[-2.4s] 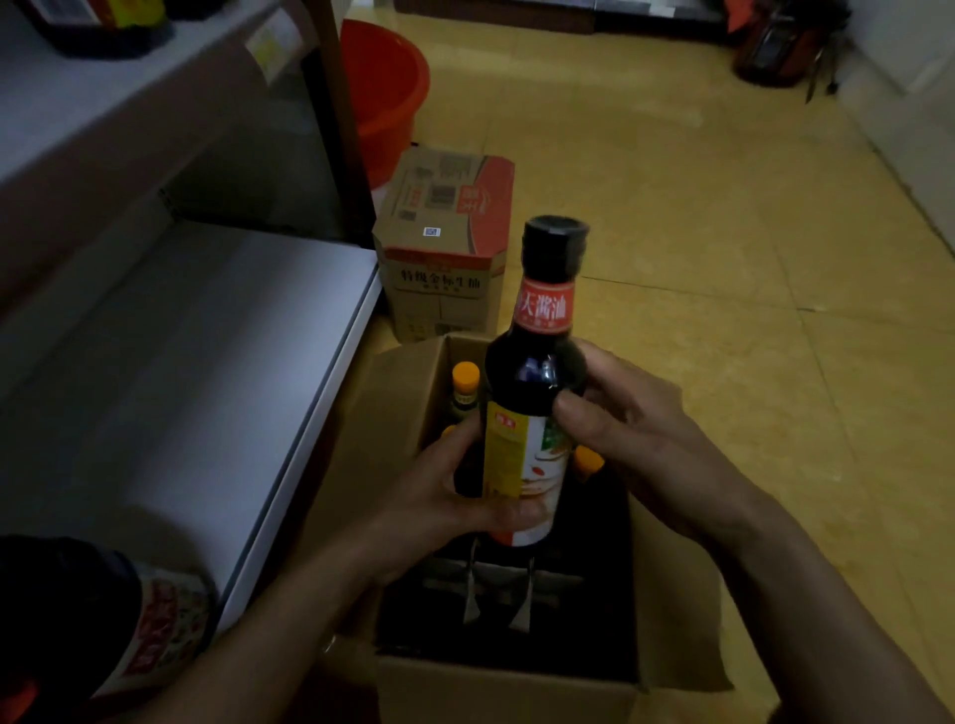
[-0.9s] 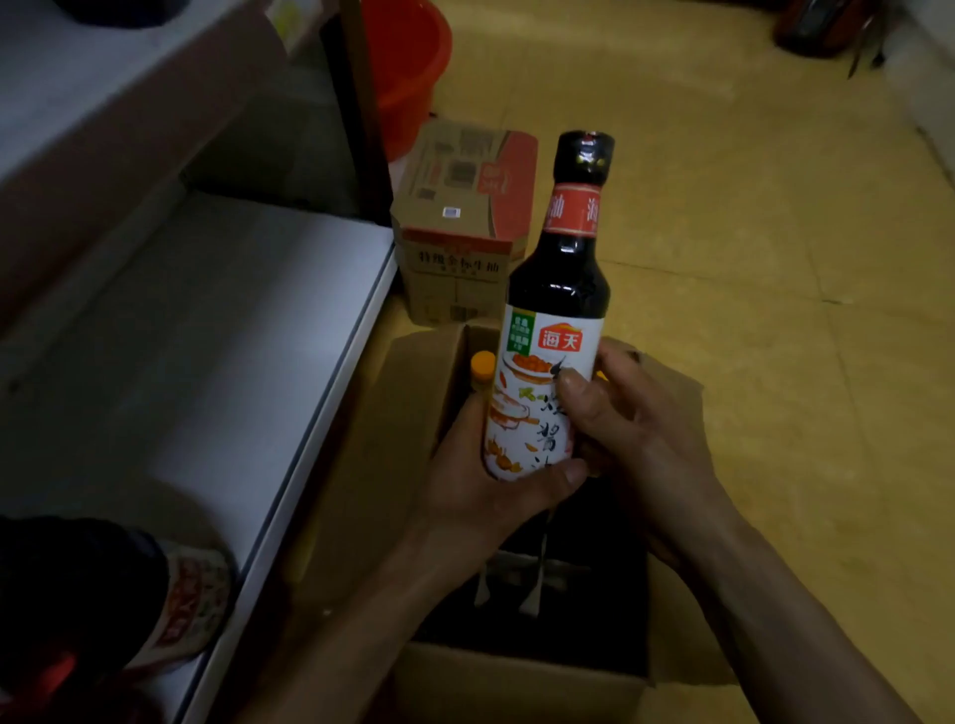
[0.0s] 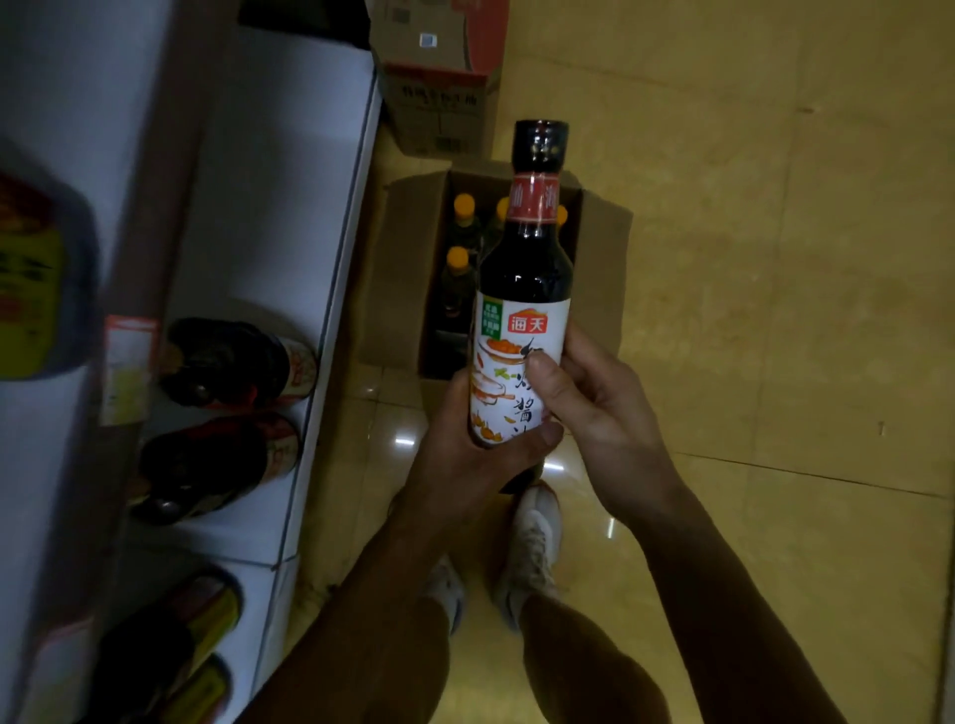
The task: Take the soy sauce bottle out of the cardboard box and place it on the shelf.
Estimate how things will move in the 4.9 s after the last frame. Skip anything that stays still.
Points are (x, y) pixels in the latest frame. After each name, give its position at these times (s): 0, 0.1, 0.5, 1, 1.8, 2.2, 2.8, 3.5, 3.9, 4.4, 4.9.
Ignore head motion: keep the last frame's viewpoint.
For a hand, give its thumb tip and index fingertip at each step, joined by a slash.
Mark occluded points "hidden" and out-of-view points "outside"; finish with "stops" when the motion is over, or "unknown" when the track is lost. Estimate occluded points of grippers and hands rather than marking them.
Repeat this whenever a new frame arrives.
dark soy sauce bottle with white label: (521, 321) (541, 301) hidden hidden hidden hidden hidden hidden hidden hidden hidden
left hand: (547, 434)/(515, 373) (570, 446)/(529, 370) unknown
right hand: (533, 356)/(517, 319) (553, 345)/(532, 299) unknown

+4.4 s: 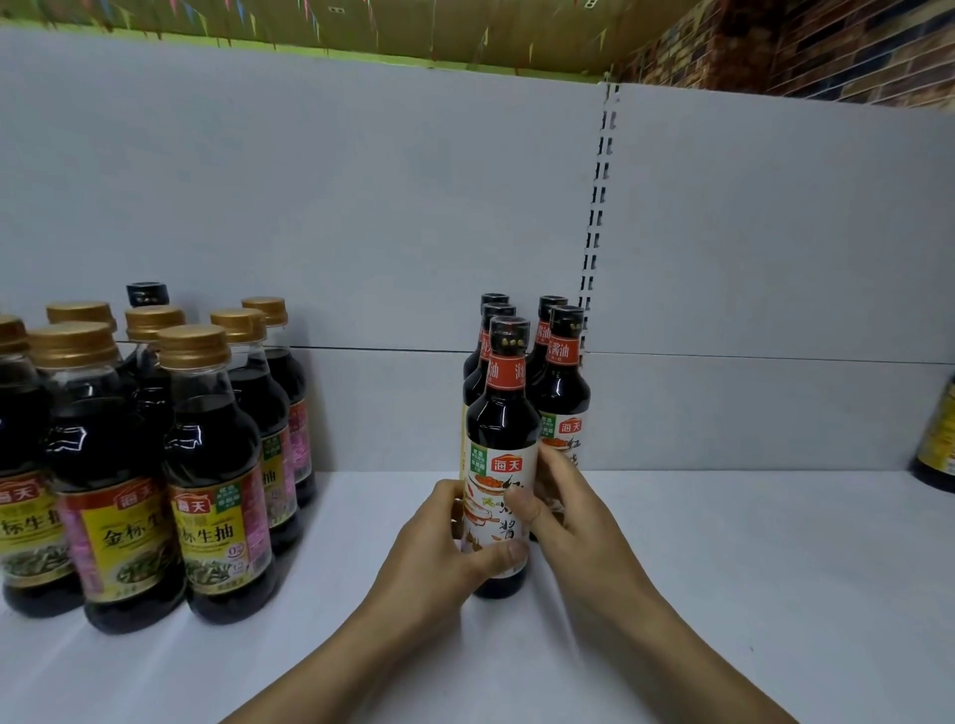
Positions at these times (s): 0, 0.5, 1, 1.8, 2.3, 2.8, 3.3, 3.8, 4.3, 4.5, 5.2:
dark soy sauce bottle with white label: (501, 458) (501, 457) (500, 459) (553, 483) hidden hidden hidden hidden hidden hidden hidden
left hand: (524, 541)/(491, 488) (521, 536)/(492, 479) (512, 520)/(463, 491) outside unknown
right hand: (510, 487)/(509, 438) (506, 506)/(513, 449) (521, 503)/(534, 443) outside unknown

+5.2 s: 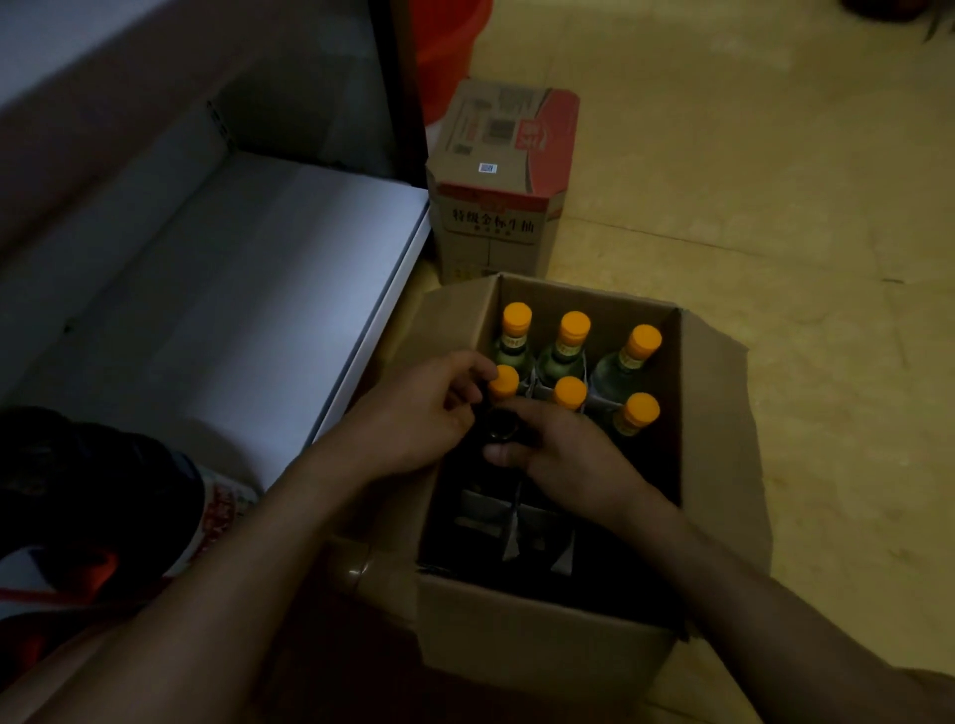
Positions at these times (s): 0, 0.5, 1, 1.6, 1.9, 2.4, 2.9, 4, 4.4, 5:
dark soy sauce bottle with white label: (500, 463) (550, 378) (591, 357) (606, 308) (614, 300) (599, 287) (617, 268) (882, 247) hidden hidden
left hand: (464, 407)/(500, 369) (548, 439)/(555, 339) (611, 437)/(599, 336) (623, 415)/(619, 334) (610, 451)/(627, 381) (653, 404)/(584, 338) (625, 417)/(602, 354) unknown
right hand: (488, 447)/(481, 425) (552, 310)/(548, 281) (576, 313)/(591, 254) (574, 329)/(621, 266) (634, 304)/(600, 249) (586, 311)/(593, 259) (630, 291)/(616, 252) unknown

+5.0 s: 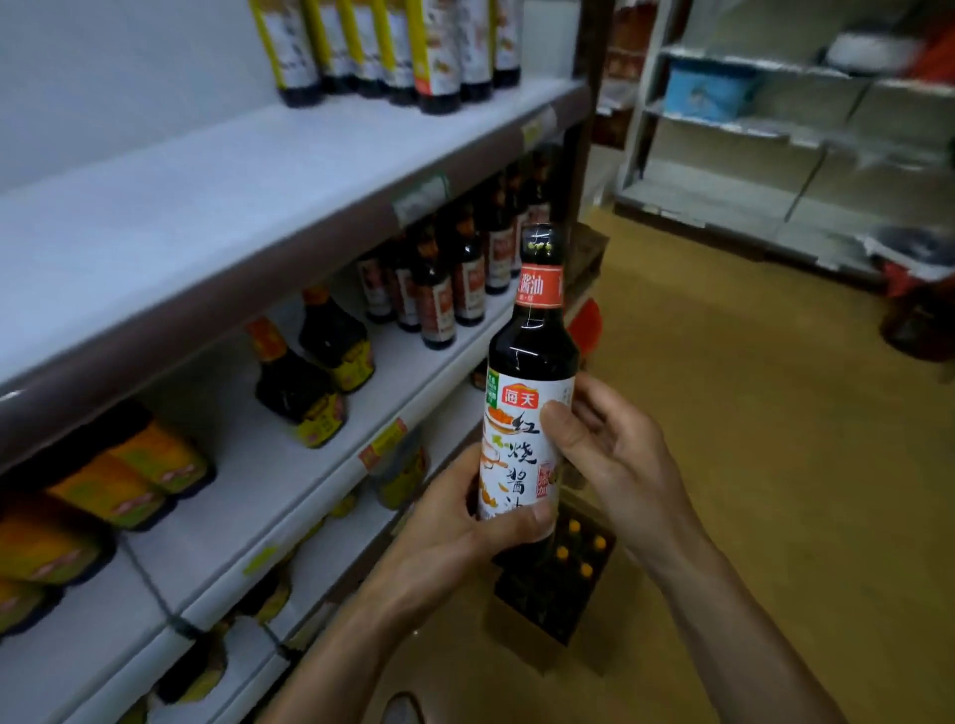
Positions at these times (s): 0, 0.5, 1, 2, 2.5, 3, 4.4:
dark soy sauce bottle with white label: (528, 396) outside hidden outside outside outside outside
left hand: (554, 509)/(531, 455) (133, 454)/(115, 373) outside outside outside outside outside
right hand: (542, 405)/(531, 367) (20, 312)/(28, 270) unknown

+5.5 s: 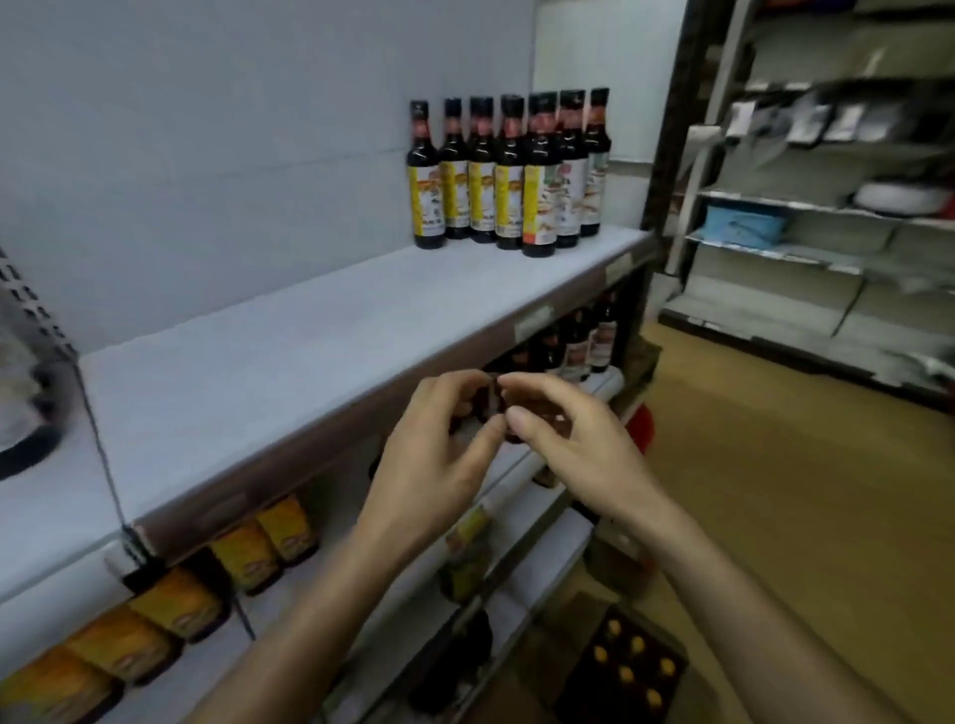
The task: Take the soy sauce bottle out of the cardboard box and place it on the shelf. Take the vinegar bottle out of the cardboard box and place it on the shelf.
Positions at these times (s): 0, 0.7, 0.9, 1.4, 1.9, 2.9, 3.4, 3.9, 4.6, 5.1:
clear vinegar bottle with orange cap: (648, 711) (648, 711) (648, 711) (648, 711) (649, 710) (652, 708) (651, 694) (656, 685) (652, 672) (659, 665)
left hand: (506, 415)/(492, 374) (685, 552)/(691, 519) (664, 562)/(665, 537) (637, 647)/(637, 622) (638, 693)/(641, 669) (639, 695)/(645, 680) (637, 696)/(644, 674) (660, 714)/(667, 667) (662, 698)/(660, 662) (652, 708)/(663, 682)
right hand: (512, 404)/(501, 374) (708, 538)/(703, 516) (697, 560)/(695, 542) (661, 639)/(661, 625) (653, 687)/(658, 672) (654, 709)/(655, 686) (657, 681)/(663, 667) (665, 665)/(679, 653) (653, 665)/(671, 640) (677, 663)/(664, 639)

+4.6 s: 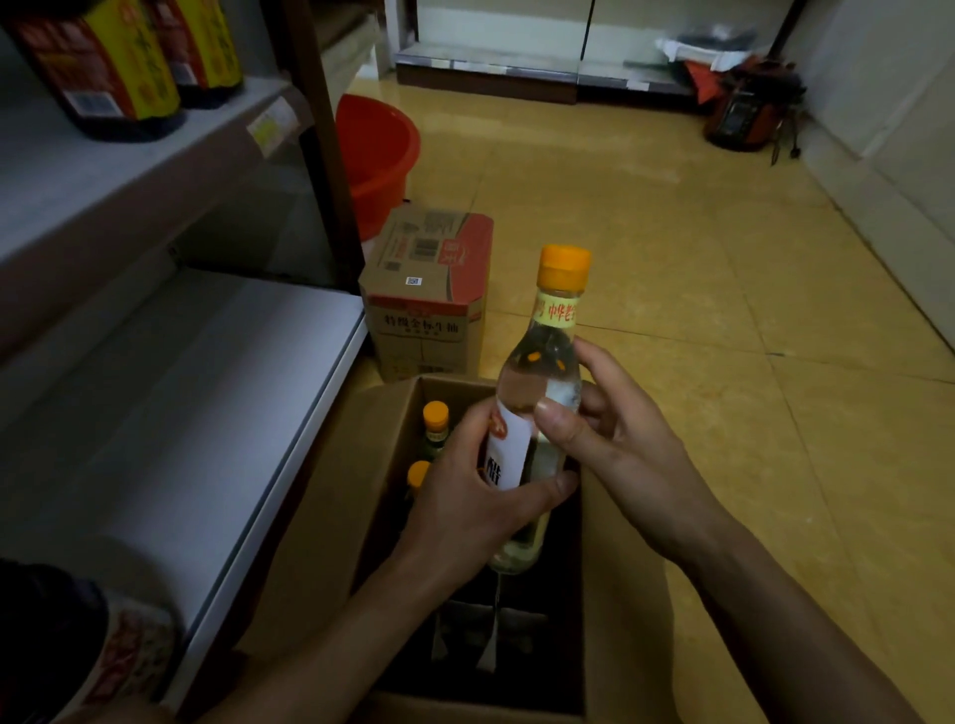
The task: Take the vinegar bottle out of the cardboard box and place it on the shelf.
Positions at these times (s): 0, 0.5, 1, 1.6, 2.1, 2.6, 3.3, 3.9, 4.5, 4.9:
clear vinegar bottle with orange cap: (533, 418) (548, 389) (514, 371) (493, 343) (506, 372) (580, 67) hidden hidden hidden hidden
left hand: (572, 473)/(538, 399) (557, 511)/(559, 439) (542, 465)/(518, 412) (511, 424)/(495, 383) (516, 445)/(506, 410) unknown
right hand: (530, 400)/(550, 329) (590, 356)/(534, 331) (526, 397)/(518, 348) (504, 366)/(506, 343) (523, 403)/(508, 383) unknown

